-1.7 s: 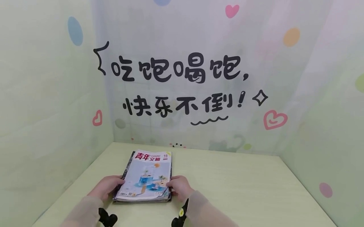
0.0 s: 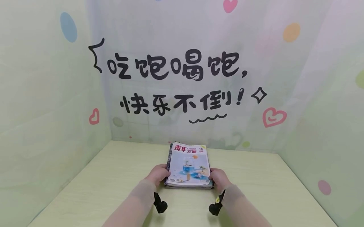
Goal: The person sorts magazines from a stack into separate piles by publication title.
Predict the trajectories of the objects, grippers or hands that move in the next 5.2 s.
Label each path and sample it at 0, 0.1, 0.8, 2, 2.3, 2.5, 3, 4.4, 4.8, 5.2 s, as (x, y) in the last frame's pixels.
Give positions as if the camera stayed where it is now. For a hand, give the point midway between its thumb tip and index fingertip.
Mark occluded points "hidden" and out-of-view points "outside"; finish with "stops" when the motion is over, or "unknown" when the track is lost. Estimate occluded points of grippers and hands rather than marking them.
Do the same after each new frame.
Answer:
white magazine with blue popsicle cover: (189, 165) (190, 165) (190, 164) (190, 165) (190, 167) (190, 167) (191, 168) (195, 169) (206, 168) (220, 166)
left hand: (164, 169) (165, 169) (166, 169) (166, 174) (165, 176) (165, 178) (164, 178) (172, 178) (182, 176) (198, 176)
right hand: (203, 172) (204, 172) (203, 173) (204, 176) (205, 179) (205, 181) (205, 182) (210, 183) (221, 182) (235, 180)

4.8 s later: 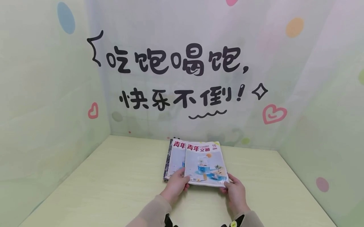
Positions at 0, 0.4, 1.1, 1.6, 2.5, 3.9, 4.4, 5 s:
white magazine with blue popsicle cover: (205, 164) (219, 162) (232, 164) (234, 164) stops
white magazine with blue popsicle cover: (179, 161) (179, 161) (179, 161) (179, 161) (179, 161) (190, 160) stops
left hand: (181, 172) (197, 172) (211, 175) (215, 177) (218, 182) (164, 169) (164, 171) (164, 172)
right hand: (220, 178) (234, 177) (247, 178) (249, 178) (251, 175) (203, 173) stops

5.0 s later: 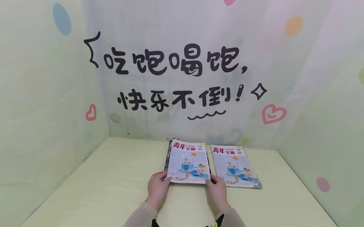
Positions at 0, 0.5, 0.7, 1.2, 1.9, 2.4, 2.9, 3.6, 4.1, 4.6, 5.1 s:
white magazine with blue popsicle cover: (188, 163) (188, 164) (188, 165) (188, 165) (189, 166) (189, 166) (188, 167) (189, 167) (191, 166) (203, 165) (217, 166)
left hand: (163, 174) (162, 176) (162, 178) (162, 179) (162, 179) (162, 180) (162, 180) (163, 179) (165, 178) (178, 177) (194, 177)
right hand: (202, 176) (202, 178) (202, 179) (202, 182) (204, 181) (203, 181) (203, 182) (203, 181) (205, 180) (218, 180) (233, 181)

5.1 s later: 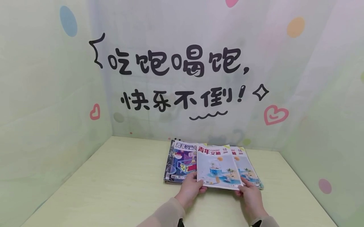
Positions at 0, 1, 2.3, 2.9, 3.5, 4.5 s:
white magazine with blue popsicle cover: (218, 166) (236, 167) stops
left hand: (195, 176) (216, 181) (217, 186) (202, 179) (171, 171) (165, 175)
right hand: (234, 181) (253, 183) (256, 183) (237, 175) (213, 175) (206, 176)

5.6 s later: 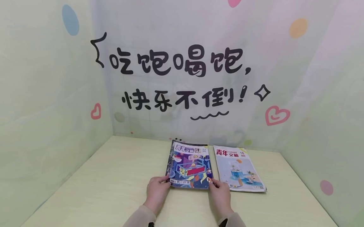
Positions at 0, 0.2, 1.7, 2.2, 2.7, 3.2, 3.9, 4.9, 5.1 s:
purple cartoon-cover magazine: (191, 165) (190, 166) (190, 168) (190, 168) (194, 167) (209, 167) (234, 169) (240, 174) (239, 174)
left hand: (164, 178) (163, 179) (163, 179) (164, 179) (168, 178) (184, 176) (210, 176) (218, 189) (217, 188)
right hand: (205, 180) (204, 180) (204, 181) (205, 182) (210, 182) (226, 181) (252, 184) (259, 188) (259, 187)

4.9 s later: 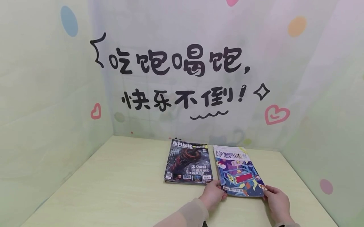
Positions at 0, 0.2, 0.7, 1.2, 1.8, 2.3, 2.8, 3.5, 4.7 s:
dark science magazine: (188, 162) (188, 162) (188, 162) (188, 162) (188, 162) (184, 168) (184, 164) (181, 166) (180, 169)
left hand: (217, 188) (216, 188) (206, 182) (185, 174) (165, 174) (161, 175) stops
right hand: (258, 187) (258, 186) (251, 178) (221, 174) (204, 176) (204, 178) (203, 178) (202, 179) (205, 181)

